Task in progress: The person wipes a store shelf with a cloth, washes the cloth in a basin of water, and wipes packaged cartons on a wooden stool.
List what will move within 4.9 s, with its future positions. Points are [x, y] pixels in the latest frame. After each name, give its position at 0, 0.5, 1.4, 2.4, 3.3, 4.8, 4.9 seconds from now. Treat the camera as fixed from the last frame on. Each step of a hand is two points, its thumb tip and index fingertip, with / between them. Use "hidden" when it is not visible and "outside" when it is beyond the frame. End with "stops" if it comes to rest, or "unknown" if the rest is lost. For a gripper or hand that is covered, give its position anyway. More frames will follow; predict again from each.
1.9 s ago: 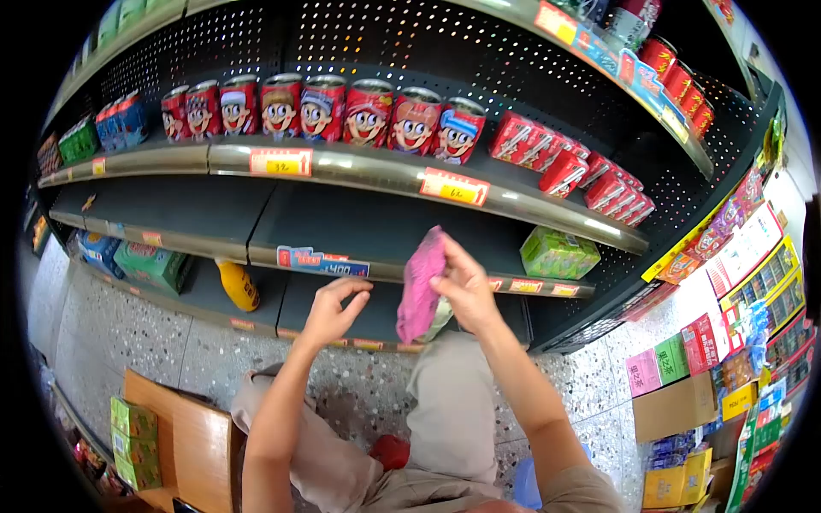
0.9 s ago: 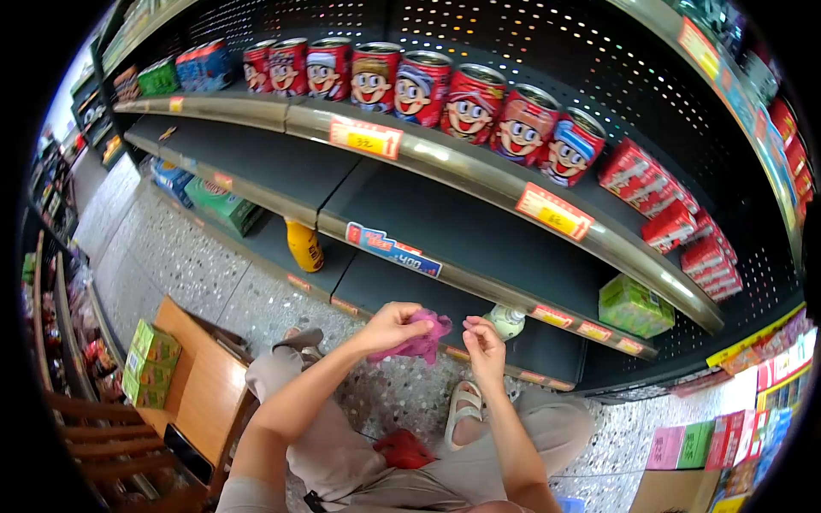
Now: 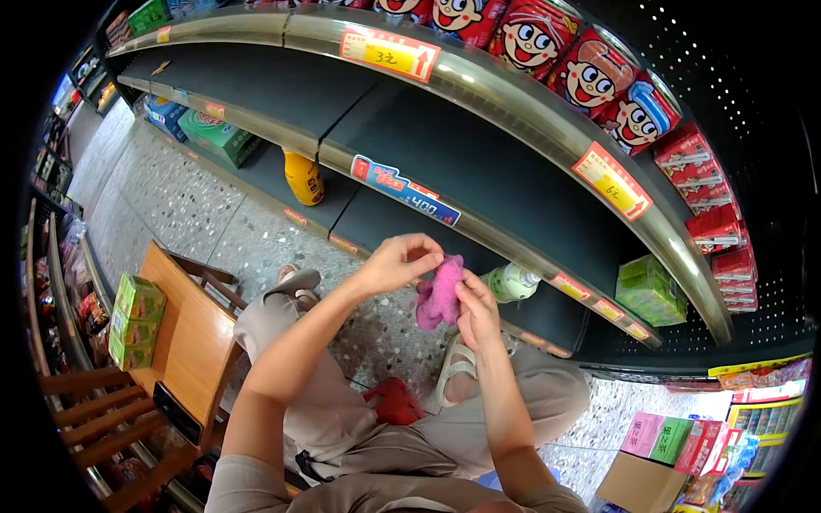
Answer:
pink cloth: [441, 292] [444, 295] [460, 304] [444, 278] [415, 174] [398, 173] [401, 175]
left hand: [439, 262]/[438, 260] [460, 276]/[456, 283] [475, 288]/[476, 281] [403, 224]/[412, 226] [417, 196]/[416, 193] [386, 169]/[385, 163] [386, 170]/[386, 161]
right hand: [455, 285]/[449, 270] [468, 288]/[469, 271] [474, 294]/[472, 283] [457, 229]/[451, 211] [378, 142]/[370, 130] [332, 146]/[323, 142] [331, 146]/[322, 141]

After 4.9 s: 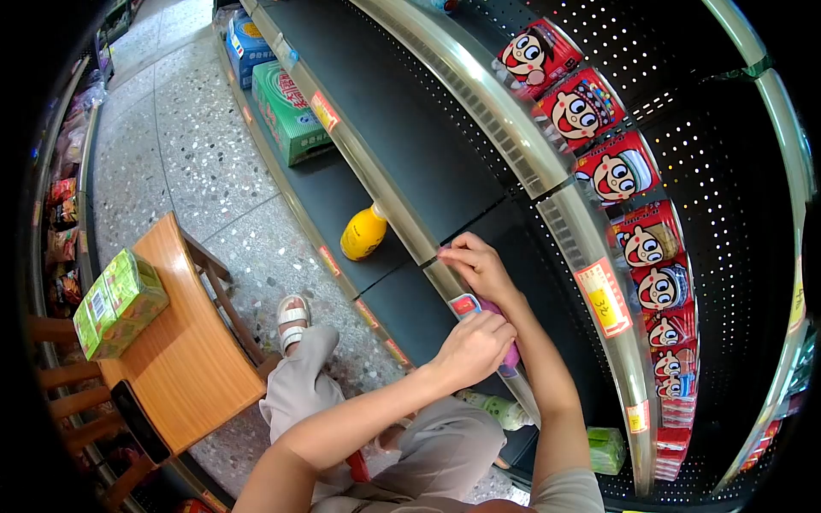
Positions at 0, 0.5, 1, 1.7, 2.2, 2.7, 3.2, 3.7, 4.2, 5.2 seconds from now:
pink cloth: [505, 339] [504, 345] [506, 343] [503, 337] [510, 290] [504, 343] [502, 338] [493, 322] [489, 316] [498, 331]
left hand: [508, 343]/[511, 333] [500, 339]/[503, 330] [499, 337]/[499, 329] [485, 330]/[488, 303] [480, 312]/[479, 294] [489, 325]/[488, 310] [492, 324]/[489, 306] [489, 316]/[485, 288] [485, 316]/[481, 295] [488, 329]/[491, 303]
right hand: [447, 263]/[442, 254] [448, 257]/[441, 246] [457, 272]/[448, 262] [464, 275]/[455, 259] [454, 255]/[451, 244] [468, 277]/[467, 268] [466, 268]/[467, 261] [458, 249]/[460, 243] [461, 247]/[458, 240] [474, 260]/[470, 255]

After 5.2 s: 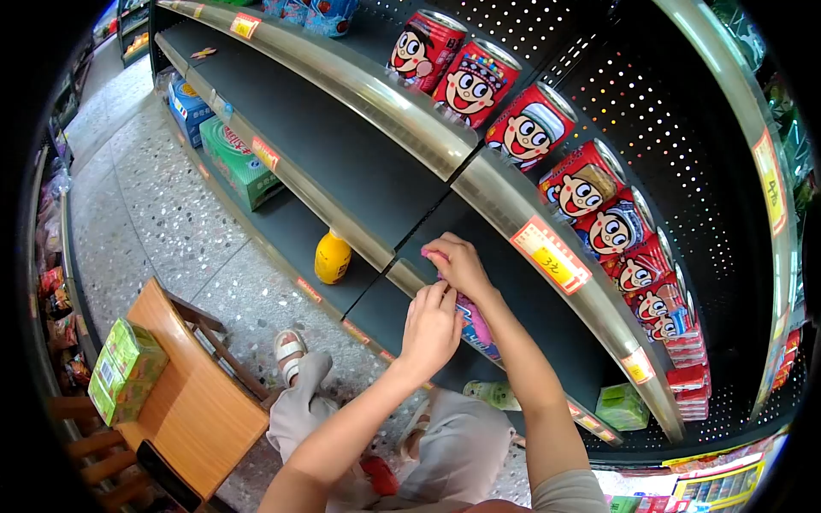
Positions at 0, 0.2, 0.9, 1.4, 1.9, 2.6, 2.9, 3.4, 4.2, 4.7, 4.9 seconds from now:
pink cloth: [472, 315] [464, 305] [455, 293] [470, 306] [462, 298] [459, 294] [464, 298] [463, 294] [457, 287] [470, 298] [470, 295]
left hand: [458, 316]/[453, 290] [451, 313]/[446, 287] [448, 315]/[445, 296] [452, 320]/[449, 300] [452, 316]/[450, 298] [449, 318]/[446, 293] [441, 316]/[438, 285] [435, 301]/[429, 273] stops
right hand: [431, 255]/[426, 251] [426, 247]/[423, 241] [422, 243]/[418, 238] [441, 264]/[437, 259] [429, 242]/[426, 236] [428, 240]/[423, 235] [440, 255]/[436, 247] [438, 243]/[433, 237] [429, 229]/[425, 225] [447, 253]/[444, 246] [448, 253]/[445, 246]

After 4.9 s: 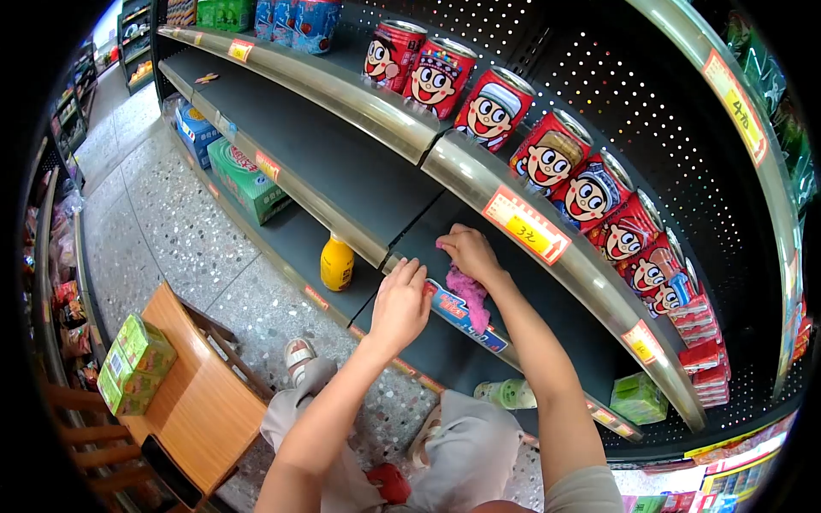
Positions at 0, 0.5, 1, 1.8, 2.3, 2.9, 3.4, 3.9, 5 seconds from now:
pink cloth: [467, 287] [460, 280] [459, 278] [464, 286] [461, 279] [464, 279] [465, 277] [457, 268] [473, 302]
right hand: [442, 247]/[439, 241] [429, 224]/[426, 219] [425, 221]/[424, 221] [445, 238]/[442, 234] [443, 219]/[440, 216] [445, 234]/[441, 229] [441, 231]/[437, 225] [432, 209]/[429, 204] [419, 263]/[409, 256]

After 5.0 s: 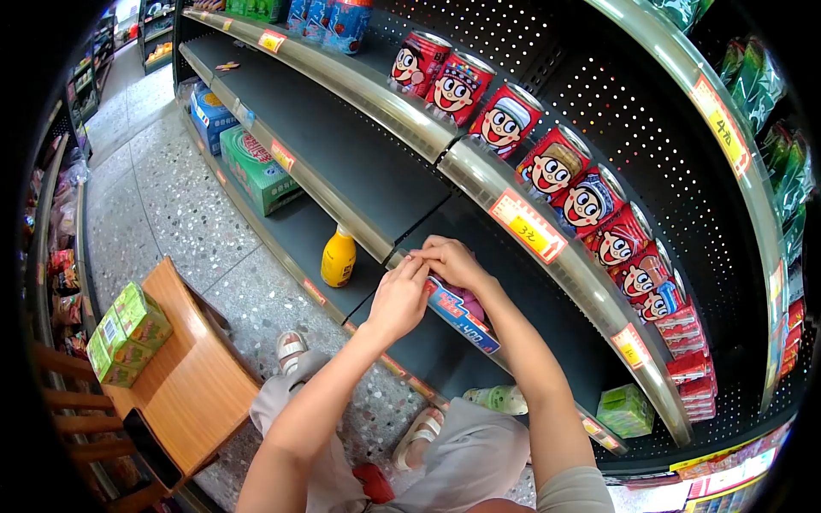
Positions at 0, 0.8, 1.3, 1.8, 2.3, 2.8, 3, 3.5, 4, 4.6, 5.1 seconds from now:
pink cloth: [471, 303] [470, 280] [468, 278] [469, 281] [466, 272] [465, 275] [466, 276] [464, 270] [462, 264] [470, 290] [506, 309]
left hand: [427, 289]/[426, 268] [425, 292]/[425, 264] [425, 293]/[425, 264] [426, 293]/[425, 264] [426, 293]/[425, 264] [425, 293]/[424, 264] [426, 294]/[425, 264] [426, 293]/[426, 264] [426, 293]/[425, 264] [429, 289]/[426, 266] [495, 320]/[496, 303]
right hand: [422, 262]/[412, 254] [456, 227]/[452, 223] [457, 226]/[453, 221] [455, 236]/[451, 232] [450, 213]/[448, 209] [449, 222]/[446, 219] [449, 228]/[446, 224] [444, 218]/[441, 213] [445, 203]/[444, 199] [440, 257]/[436, 250] [518, 298]/[520, 272]

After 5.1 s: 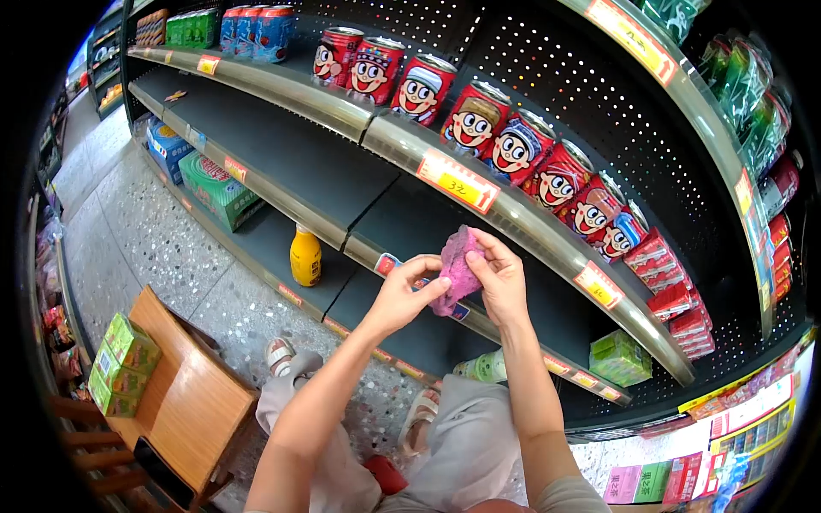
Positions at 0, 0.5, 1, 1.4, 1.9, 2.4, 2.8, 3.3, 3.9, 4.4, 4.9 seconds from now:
pink cloth: [457, 268] [411, 281] [417, 304] [425, 294] [423, 293] [409, 307] [414, 311] [419, 299] [467, 245] [427, 223] [411, 198]
left hand: [448, 280]/[448, 264] [389, 242]/[402, 242] [413, 286]/[409, 264] [391, 266]/[384, 237] [409, 288]/[405, 271] [398, 274]/[410, 286] [407, 274]/[419, 281] [412, 286]/[419, 278] [403, 277]/[401, 261] [387, 272]/[385, 249] [387, 271]/[386, 245]
right hand: [466, 254]/[464, 229] [438, 280]/[431, 257] [442, 279]/[439, 277] [462, 272]/[463, 265] [459, 292]/[459, 289] [419, 326]/[420, 304] [426, 301]/[421, 294] [420, 299]/[421, 286] [468, 238]/[465, 222] [436, 234]/[428, 220] [418, 199]/[415, 196]

